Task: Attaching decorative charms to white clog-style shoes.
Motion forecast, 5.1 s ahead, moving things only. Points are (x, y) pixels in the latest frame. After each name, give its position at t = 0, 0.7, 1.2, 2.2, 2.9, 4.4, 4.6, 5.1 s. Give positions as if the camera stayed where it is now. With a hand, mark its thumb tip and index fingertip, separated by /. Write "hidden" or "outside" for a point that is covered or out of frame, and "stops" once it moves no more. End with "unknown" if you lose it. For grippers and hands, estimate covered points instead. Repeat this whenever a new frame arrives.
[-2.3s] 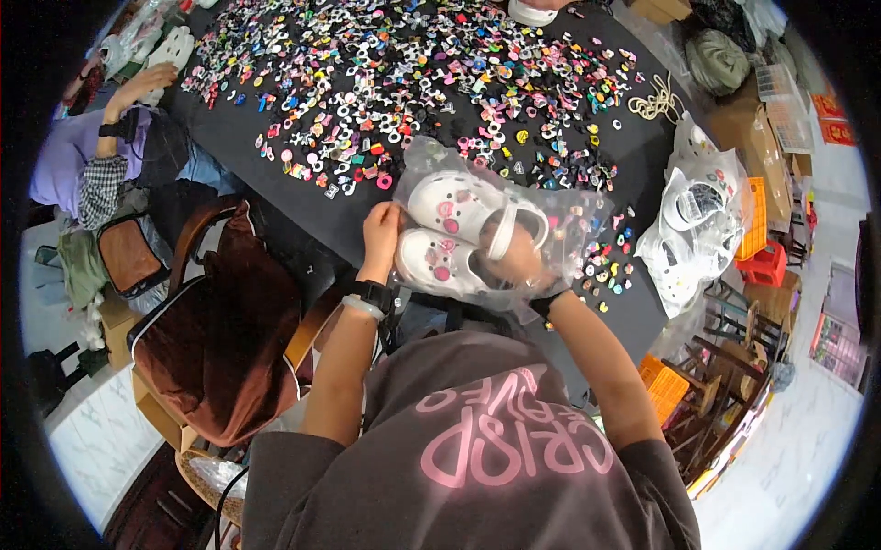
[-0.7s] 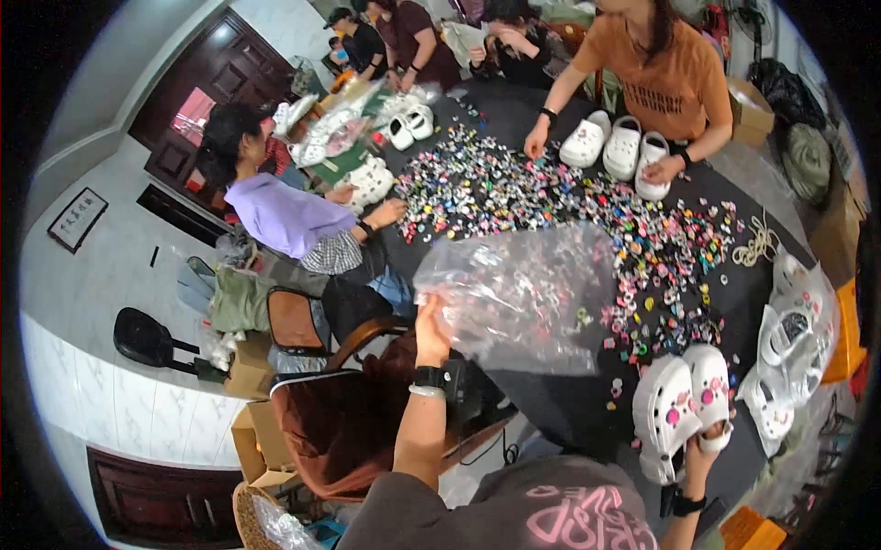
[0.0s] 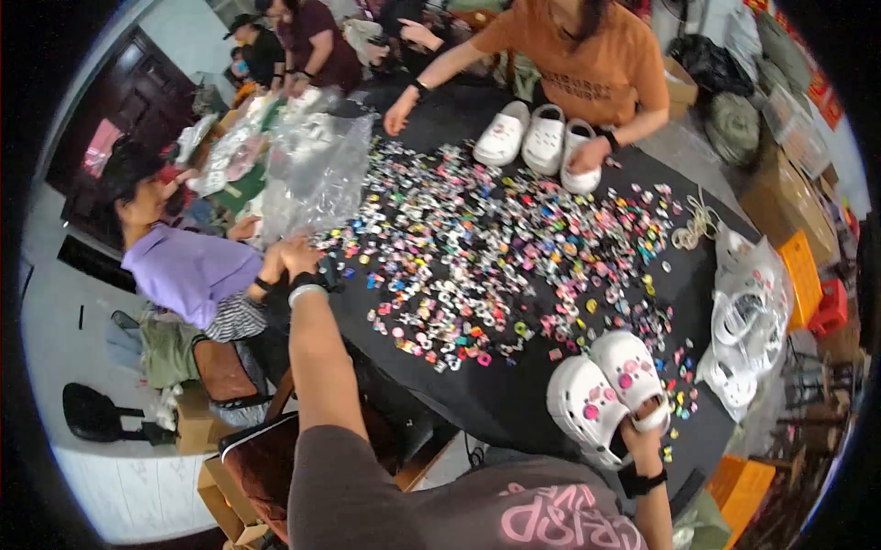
white clog with pink charms: (588, 408) (533, 398) (535, 400) (542, 400) (529, 394) stops
white clog with pink charms: (632, 377) (566, 359) stops
clear plastic bag: (314, 176) (348, 175) hidden hidden hidden hidden hidden hidden
left hand: (300, 253)/(293, 247) (504, 390)/(494, 366) (506, 400)/(501, 379) (523, 405)/(529, 401) (532, 408)/(533, 400) (542, 399)/(537, 395) (547, 407)/(539, 392) (587, 433)/(589, 422)
right hand: (627, 413)/(630, 396) (560, 396)/(564, 385) (562, 401)/(571, 375) (582, 412)/(579, 401) (557, 415)/(555, 394) (558, 423)/(558, 409) (570, 431)/(565, 423) (599, 430)/(600, 425)

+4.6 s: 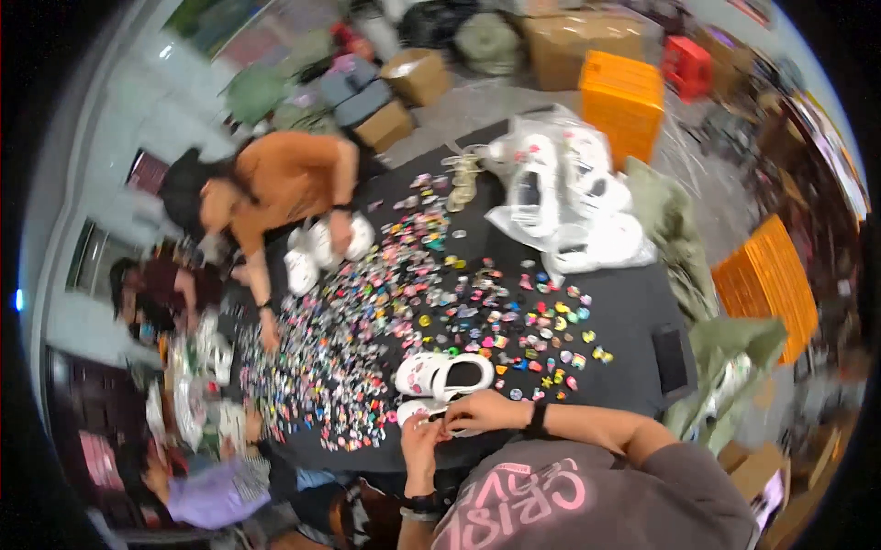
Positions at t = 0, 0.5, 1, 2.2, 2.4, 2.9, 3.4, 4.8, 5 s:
thin clear plastic string: hidden hidden hidden hidden hidden (441, 422) (441, 422) (434, 439) (434, 439)
left hand: (437, 421)/(428, 414) (469, 421)/(467, 412) (459, 422)/(456, 416) (465, 430)/(460, 422) (444, 430)/(441, 424) (444, 430)/(443, 424) (446, 434)/(445, 428) (530, 455)/(527, 453) (522, 437)/(519, 436)
right hand: (453, 429)/(452, 424) (475, 414)/(475, 408) (457, 420)/(450, 416) (476, 422)/(478, 423) (455, 427)/(456, 425) (451, 432)/(453, 430) (457, 430)/(457, 428) (548, 426)/(537, 406) (553, 430)/(540, 412)

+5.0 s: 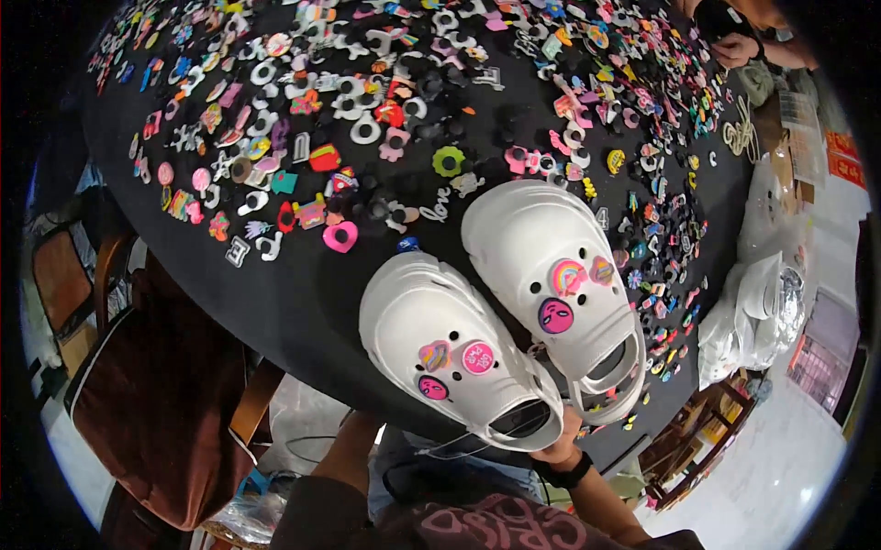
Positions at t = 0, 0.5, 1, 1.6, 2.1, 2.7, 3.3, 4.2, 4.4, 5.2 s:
thin clear plastic string: (449, 444) (449, 444) (449, 444) (439, 437) (432, 431) (469, 424) (467, 393) (460, 424) (468, 425) (429, 480)
left hand: (430, 356)/(421, 343) (413, 337)/(404, 322) (352, 353)/(345, 332) (322, 447)/(324, 425) (407, 389)/(412, 372) (411, 417)/(414, 411) (410, 415)/(413, 411) (409, 432)/(416, 422) (419, 427)/(427, 417) (411, 433)/(410, 435)
right hand: (519, 435)/(527, 402) (513, 429)/(521, 417) (517, 421)/(526, 421) (598, 427)/(587, 414) (443, 443)/(465, 432) outside/(676, 541) (628, 504)/(680, 464) outside/(687, 549) outside (436, 488)/(439, 474)

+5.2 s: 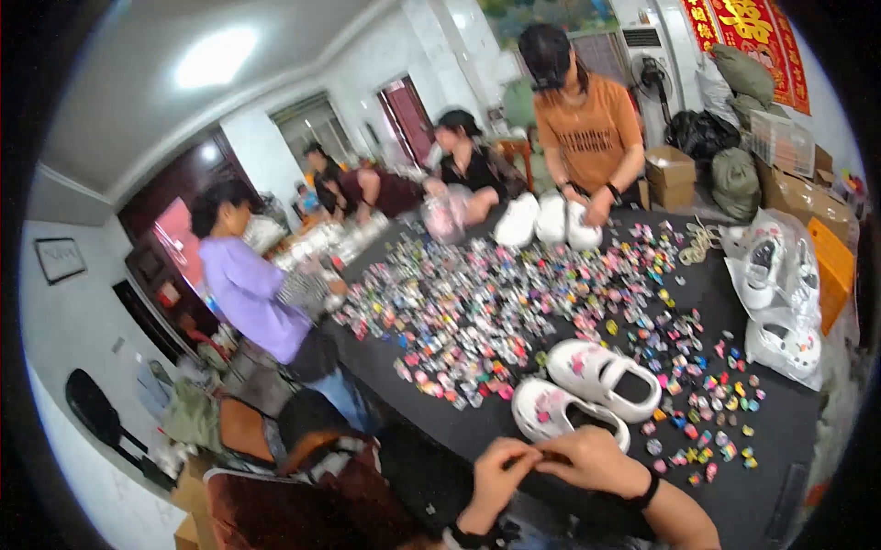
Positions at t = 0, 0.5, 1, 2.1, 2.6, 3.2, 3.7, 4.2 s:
thin clear plastic string: (537, 450) (549, 430) (562, 427) (570, 441) (569, 441) (571, 444) (565, 440) (562, 450)
left hand: (533, 454)/(532, 452) (547, 438)/(547, 426) (554, 432)/(554, 423) (564, 448)/(560, 436) (561, 450)/(557, 438) (565, 453)/(560, 445) (556, 449)/(557, 440) (550, 459)/(549, 453)
right hand: (544, 466)/(544, 452) (557, 438)/(558, 434) (571, 423)/(573, 420) (578, 437)/(577, 431) (575, 439)/(574, 432) (578, 444)/(576, 438) (575, 440)/(574, 432) (569, 451)/(568, 445)

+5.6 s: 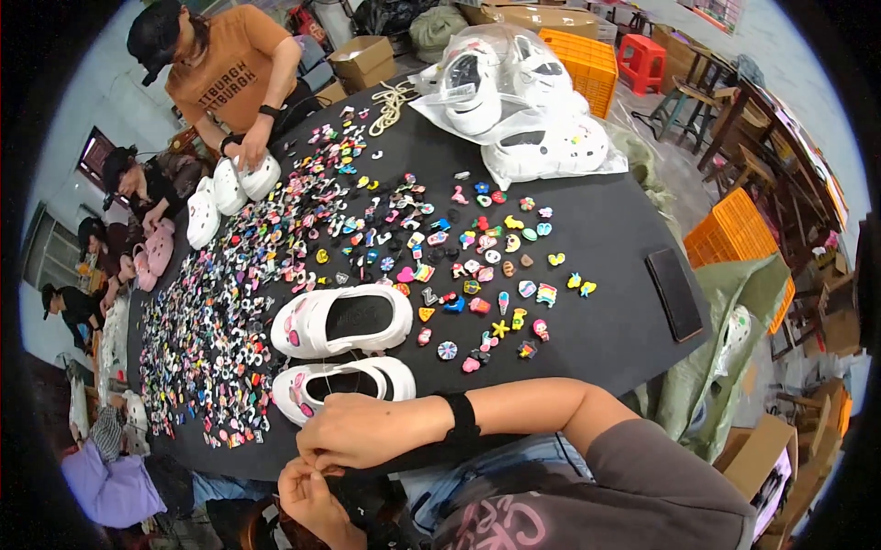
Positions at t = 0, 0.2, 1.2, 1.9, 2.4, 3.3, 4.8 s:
thin clear plastic string: (319, 419) (306, 450) (329, 456) (330, 465) (325, 465) (315, 467) (322, 450)
left hand: (308, 469)/(303, 463) (306, 462)/(303, 456) (335, 461)/(329, 453) (332, 468)/(327, 462) (314, 478)/(309, 454) (318, 470)/(320, 466) (330, 456)/(324, 451)
right hand: (325, 468)/(328, 458) (314, 461)/(313, 451) (334, 457)/(329, 453) (330, 469)/(328, 462) (317, 481)/(303, 473) (325, 476)/(320, 471) (334, 454)/(323, 452)

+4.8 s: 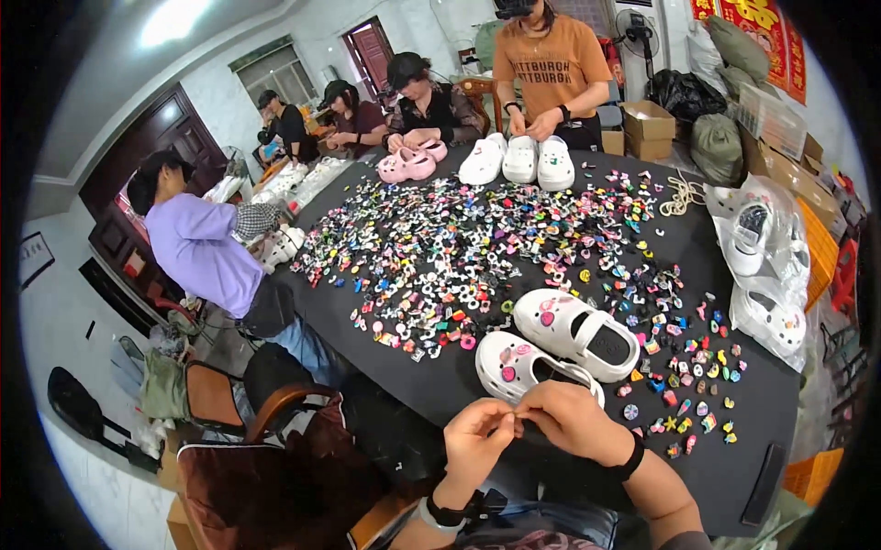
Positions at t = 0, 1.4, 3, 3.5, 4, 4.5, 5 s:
thin clear plastic string: (516, 408) (517, 416) (594, 368) hidden hidden hidden hidden
left hand: (512, 417)/(513, 409) (505, 424)/(510, 418) (494, 417)/(493, 405) (544, 419)/(546, 390) (602, 532)/(611, 521) (310, 441)/(320, 445) (332, 453)/(334, 454)
right hand: (527, 418)/(524, 410) (526, 419)/(522, 418) (602, 363)/(604, 358) (730, 442)/(729, 442) unknown

